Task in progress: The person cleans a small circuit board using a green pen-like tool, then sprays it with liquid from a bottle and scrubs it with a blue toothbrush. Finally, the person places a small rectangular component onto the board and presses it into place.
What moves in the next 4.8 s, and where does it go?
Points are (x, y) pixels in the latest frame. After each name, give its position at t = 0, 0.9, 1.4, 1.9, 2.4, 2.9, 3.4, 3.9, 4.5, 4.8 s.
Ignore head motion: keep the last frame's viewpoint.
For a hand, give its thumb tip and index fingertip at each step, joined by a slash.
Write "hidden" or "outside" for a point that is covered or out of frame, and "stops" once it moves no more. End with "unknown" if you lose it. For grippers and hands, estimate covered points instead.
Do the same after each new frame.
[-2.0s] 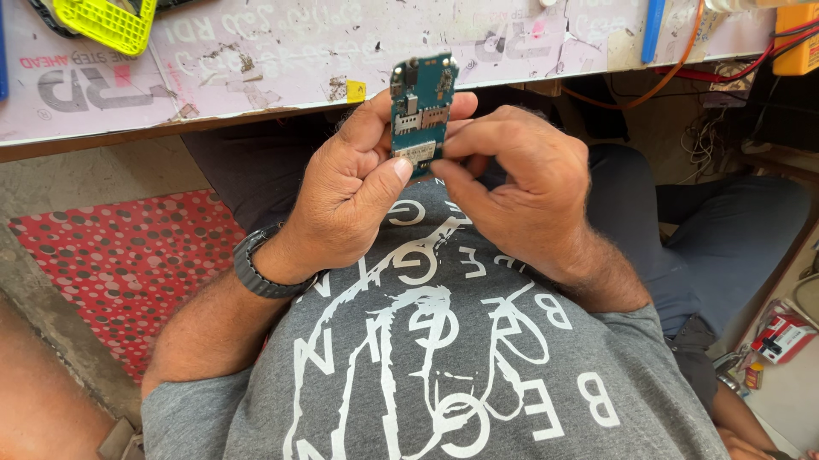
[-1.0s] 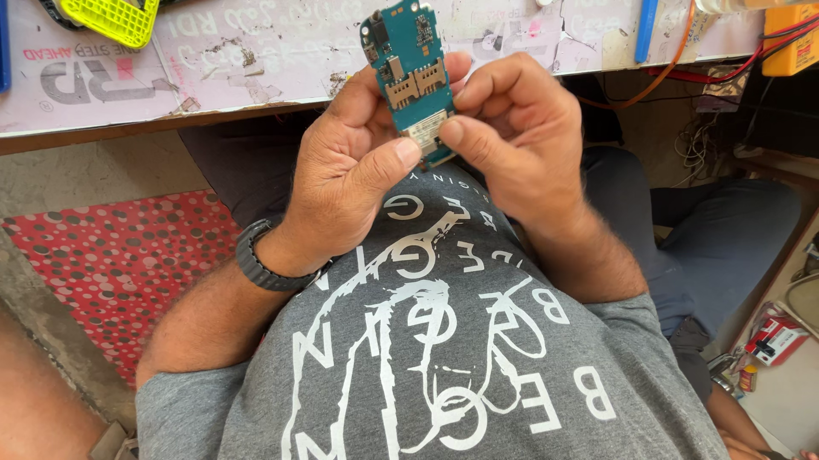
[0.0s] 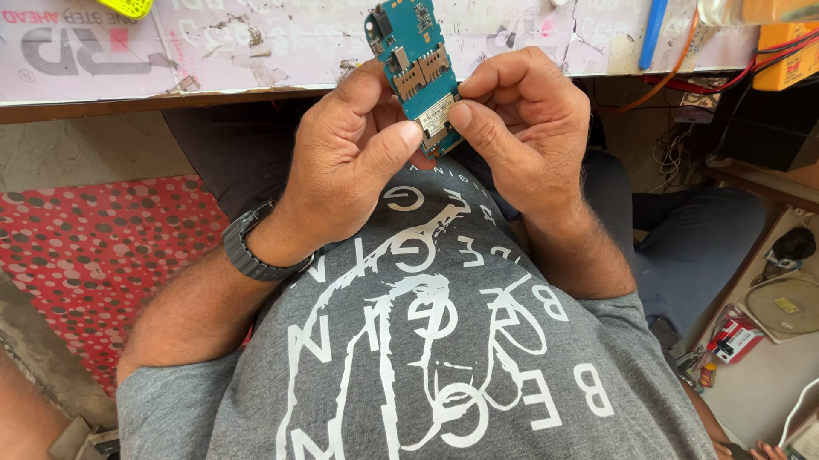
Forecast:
teal phone circuit board: (417, 77) (411, 57) (421, 60) (414, 61) stops
small rectangular metal shield with white label: (435, 119) (437, 97) (444, 97) (434, 110) stops
left hand: (411, 132)/(423, 78) (411, 112)/(412, 62) (413, 101)/(424, 75) (401, 94)/(423, 55) (402, 94)/(422, 53) (397, 92)/(411, 46) (397, 94)/(409, 45) (397, 93)/(407, 42) (397, 93)/(409, 46) (397, 92)/(409, 48)
right hand: (459, 110)/(474, 96) (419, 124)/(453, 70) (433, 118)/(467, 87) (446, 103)/(458, 86) (447, 104)/(457, 91) (444, 101)/(455, 87) stops

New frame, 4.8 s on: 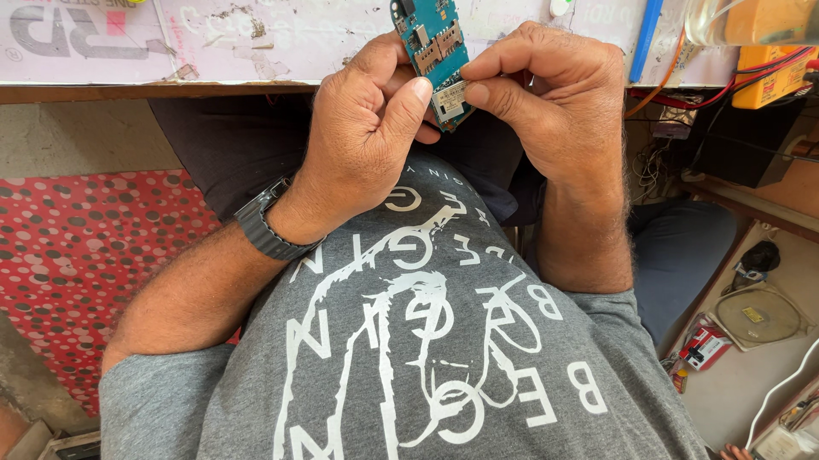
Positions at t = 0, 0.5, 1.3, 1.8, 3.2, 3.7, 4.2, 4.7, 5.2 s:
teal phone circuit board: (435, 52) (434, 53) (435, 57) (434, 57) (454, 73) (444, 63) (445, 64) (448, 74) (449, 82)
small rectangular metal shield with white label: (450, 100) (450, 100) (452, 102) (451, 101) (467, 112) (458, 110) (461, 108) (459, 112) (458, 115)
left hand: (422, 82)/(436, 39) (422, 83)/(435, 44) (425, 87)/(433, 47) (424, 89)/(432, 44) (449, 128)/(445, 63) (431, 107)/(438, 48) (432, 108)/(438, 58) (445, 128)/(439, 65) (444, 130)/(445, 65)
right hand: (462, 91)/(473, 76) (461, 86)/(475, 74) (462, 94)/(475, 74) (457, 90)/(472, 71) (471, 104)/(491, 86) (464, 99)/(484, 82) (465, 95)/(485, 79) (462, 105)/(485, 85) (465, 109)/(509, 86)

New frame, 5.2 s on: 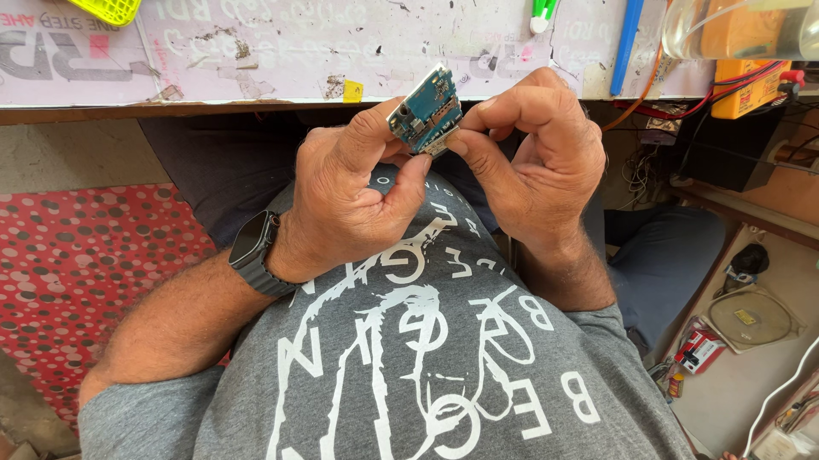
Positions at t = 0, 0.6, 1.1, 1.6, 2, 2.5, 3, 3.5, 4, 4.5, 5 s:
teal phone circuit board: (429, 111) (429, 125) (430, 135) (428, 142) (425, 140) (427, 143) (425, 130) (425, 127) (425, 131) (427, 133) (430, 145)
left hand: (425, 157)/(423, 97) (427, 156)/(427, 106) (428, 157)/(428, 110) (428, 155)/(434, 114) (427, 155)/(430, 113) (428, 156)/(436, 115) (425, 154)/(425, 111) (425, 153)/(425, 108) (427, 152)/(427, 112) (427, 155)/(428, 115) (430, 162)/(432, 124)
right hand: (445, 136)/(487, 115) (443, 143)/(487, 125) (441, 147)/(486, 132) (440, 146)/(484, 131) (436, 145)/(482, 130) (439, 145)/(483, 128) (437, 147)/(473, 125) (436, 146)/(463, 131) (437, 148)/(463, 139) (437, 146)/(464, 141) (440, 161)/(478, 114)

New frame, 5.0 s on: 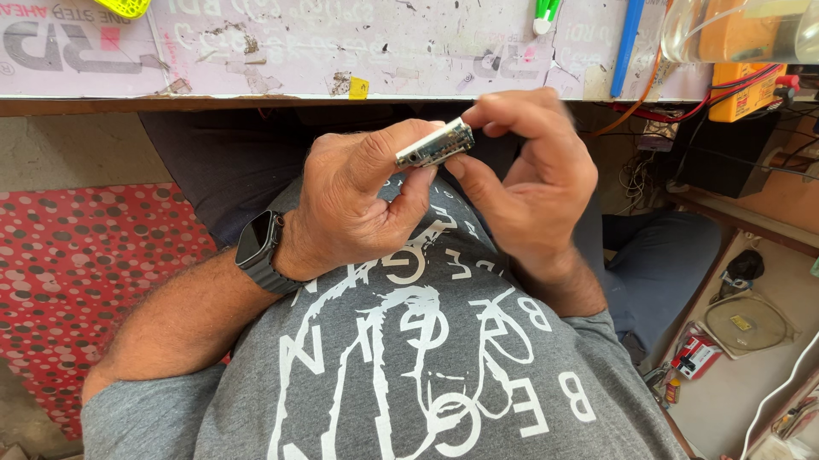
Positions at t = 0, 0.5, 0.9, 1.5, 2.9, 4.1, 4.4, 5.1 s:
teal phone circuit board: (435, 143) (438, 142) (439, 142) (438, 138) (431, 114) (482, 102) (475, 97) (469, 95)
small rectangular metal shield with white label: (443, 157) (447, 156) (446, 156) (449, 153) (438, 148) (470, 149) (466, 146) (457, 146)
left hand: (434, 160)/(439, 121) (435, 160)/(443, 118) (434, 160)/(441, 119) (443, 161)/(446, 125) (422, 128)/(439, 92) (419, 152)/(453, 114) (422, 160)/(456, 111) (426, 157)/(453, 104)
right hand: (444, 159)/(483, 113) (447, 162)/(462, 129) (446, 161)/(462, 132) (448, 162)/(463, 135) (447, 153)/(457, 133) (498, 137)/(491, 120) (492, 133)/(482, 122) (486, 132)/(476, 116)

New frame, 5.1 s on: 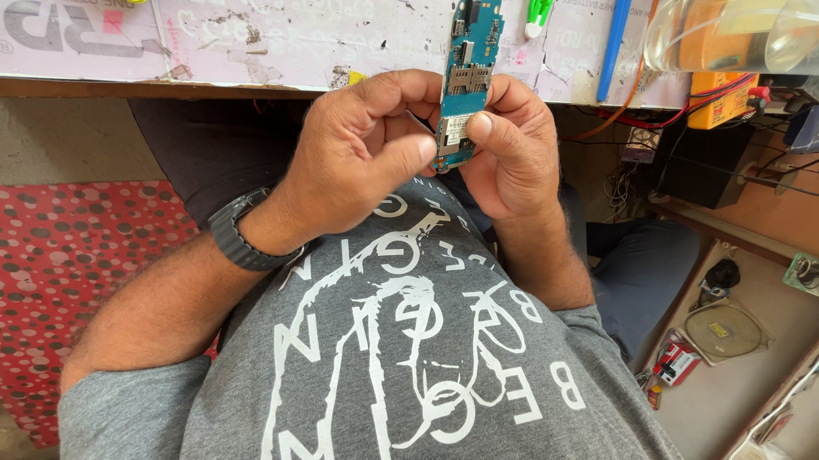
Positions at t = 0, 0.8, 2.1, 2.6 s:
teal phone circuit board: (467, 83) (412, 83) (415, 60) outside
small rectangular metal shield with white label: (456, 132) (433, 124) (444, 96) (454, 41)
left hand: (427, 140)/(453, 90) (420, 105)/(426, 89) (425, 88)/(424, 67) (434, 23)/outside
right hand: (482, 119)/(472, 106) (461, 126)/(483, 98) (444, 131)/(476, 107) (650, 14)/outside

